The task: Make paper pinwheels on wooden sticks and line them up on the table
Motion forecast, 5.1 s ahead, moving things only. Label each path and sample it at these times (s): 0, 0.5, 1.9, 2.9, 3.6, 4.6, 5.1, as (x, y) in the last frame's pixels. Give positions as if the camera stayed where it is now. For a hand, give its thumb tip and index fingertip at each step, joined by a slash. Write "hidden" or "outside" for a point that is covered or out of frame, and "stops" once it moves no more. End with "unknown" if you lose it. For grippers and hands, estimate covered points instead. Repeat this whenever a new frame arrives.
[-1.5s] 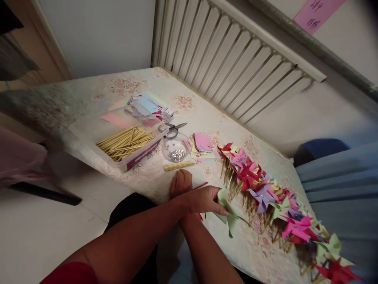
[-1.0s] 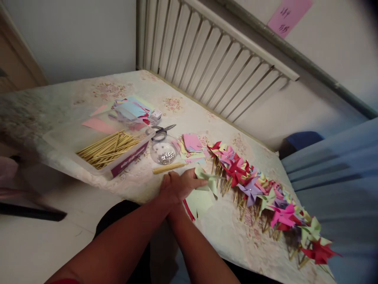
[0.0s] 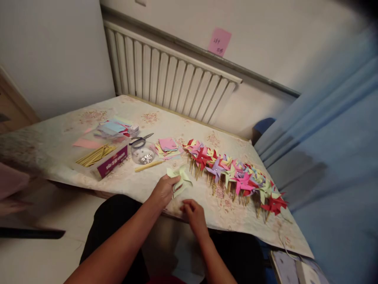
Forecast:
light green paper pinwheel: (180, 178) (200, 199) (221, 238) (220, 230) (205, 208) (171, 159) (175, 163)
left hand: (184, 177)/(180, 175) (204, 202)/(201, 194) (209, 225)/(216, 232) (214, 222)/(214, 227) (199, 204)/(199, 206) (173, 159)/(173, 156) (174, 164)/(177, 163)
right hand: (185, 203)/(181, 203) (205, 203)/(204, 204) (216, 231)/(217, 232) (214, 227)/(216, 229) (205, 208)/(204, 200) (197, 197)/(194, 197) (193, 182)/(193, 182)

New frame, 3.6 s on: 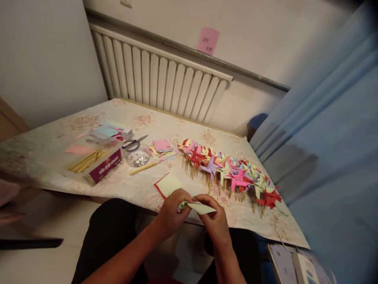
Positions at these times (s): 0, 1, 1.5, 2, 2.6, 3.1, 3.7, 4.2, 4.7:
light green paper pinwheel: (196, 207) (164, 161) (168, 164) (163, 177) (160, 178) (159, 177) (159, 177) (159, 177) (159, 171)
left hand: (190, 203)/(191, 206) (166, 160)/(167, 158) (167, 165)/(170, 164) (162, 180)/(165, 178) (159, 180)/(163, 179) (157, 178)/(162, 178) (158, 178)/(161, 177) (158, 179)/(162, 177) (157, 173)/(161, 173)
right hand: (197, 207)/(196, 199) (192, 196)/(189, 196) (188, 181)/(188, 182) (161, 167)/(159, 169) (152, 164)/(153, 167) (151, 165)/(150, 166) (150, 166)/(150, 168) (149, 166)/(149, 168) (164, 165)/(164, 166)

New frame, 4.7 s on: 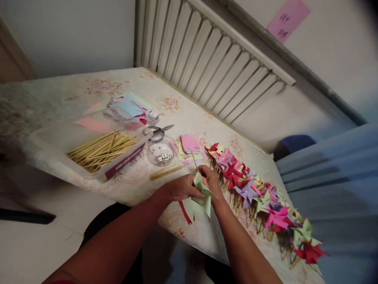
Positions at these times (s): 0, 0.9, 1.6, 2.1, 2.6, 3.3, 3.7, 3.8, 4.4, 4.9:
light green paper pinwheel: (203, 192) (211, 187) (212, 188) (211, 186) (211, 187) (212, 189) stops
thin wooden stick: (195, 163) (222, 194) (222, 197) (220, 197) (225, 199) (233, 206) stops
left hand: (204, 199)/(202, 192) (212, 183)/(205, 181) (213, 187)/(206, 184) (212, 186)/(206, 182) (212, 185)/(207, 182) (214, 189)/(207, 184) (214, 189)/(208, 184) (214, 189)/(208, 185) (216, 191)/(210, 185) (215, 192)/(210, 187)
right hand: (198, 175)/(197, 175) (221, 203)/(217, 201) (220, 202)/(218, 195) (220, 200)/(217, 200) (225, 197)/(221, 192) (233, 194)/(229, 198) stops

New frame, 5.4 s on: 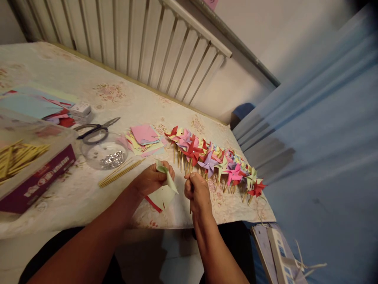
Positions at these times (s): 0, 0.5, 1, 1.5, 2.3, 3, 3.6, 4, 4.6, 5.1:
light green paper pinwheel: (169, 177) (169, 179) (170, 179) (171, 180) (173, 184) stops
thin wooden stick: (191, 186) (190, 186) (190, 187) (191, 188) (182, 191) (179, 191) hidden hidden hidden hidden
left hand: (169, 177)/(165, 176) (169, 178)/(166, 176) (170, 180)/(167, 176) (170, 180)/(169, 177) (174, 183)/(171, 181) (171, 180)/(168, 181) stops
right hand: (190, 174)/(187, 178) (189, 175)/(187, 175) (189, 176)/(186, 176) (190, 175)/(186, 178) (180, 180)/(179, 180) (177, 181)/(178, 184) (174, 183)/(176, 186) stops

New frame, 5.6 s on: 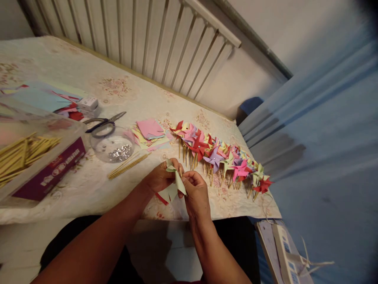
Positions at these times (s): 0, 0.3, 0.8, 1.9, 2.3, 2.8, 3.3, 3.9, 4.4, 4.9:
light green paper pinwheel: (178, 179) (179, 179) (178, 179) (177, 178) (177, 179) (176, 179) (176, 180) (176, 179) (173, 161) (173, 160)
left hand: (177, 173)/(175, 173) (178, 174)/(175, 173) (178, 173)/(175, 172) (179, 174)/(178, 171) (178, 174)/(176, 172) (179, 175)/(175, 172) (179, 175)/(175, 171) (179, 173)/(176, 171) (177, 164)/(174, 158) unknown

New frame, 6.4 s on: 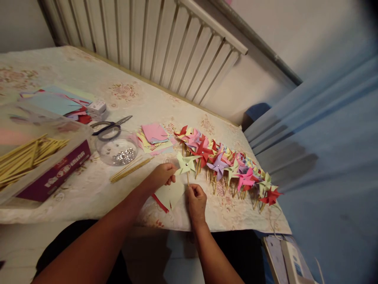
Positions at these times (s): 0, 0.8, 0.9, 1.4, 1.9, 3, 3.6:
left hand: (178, 170)/(177, 174) (181, 172)/(178, 176) (181, 171)/(178, 175) (171, 162)/(174, 154) (172, 163)/(176, 161) (171, 161)/(174, 160) (175, 171)/(175, 174)

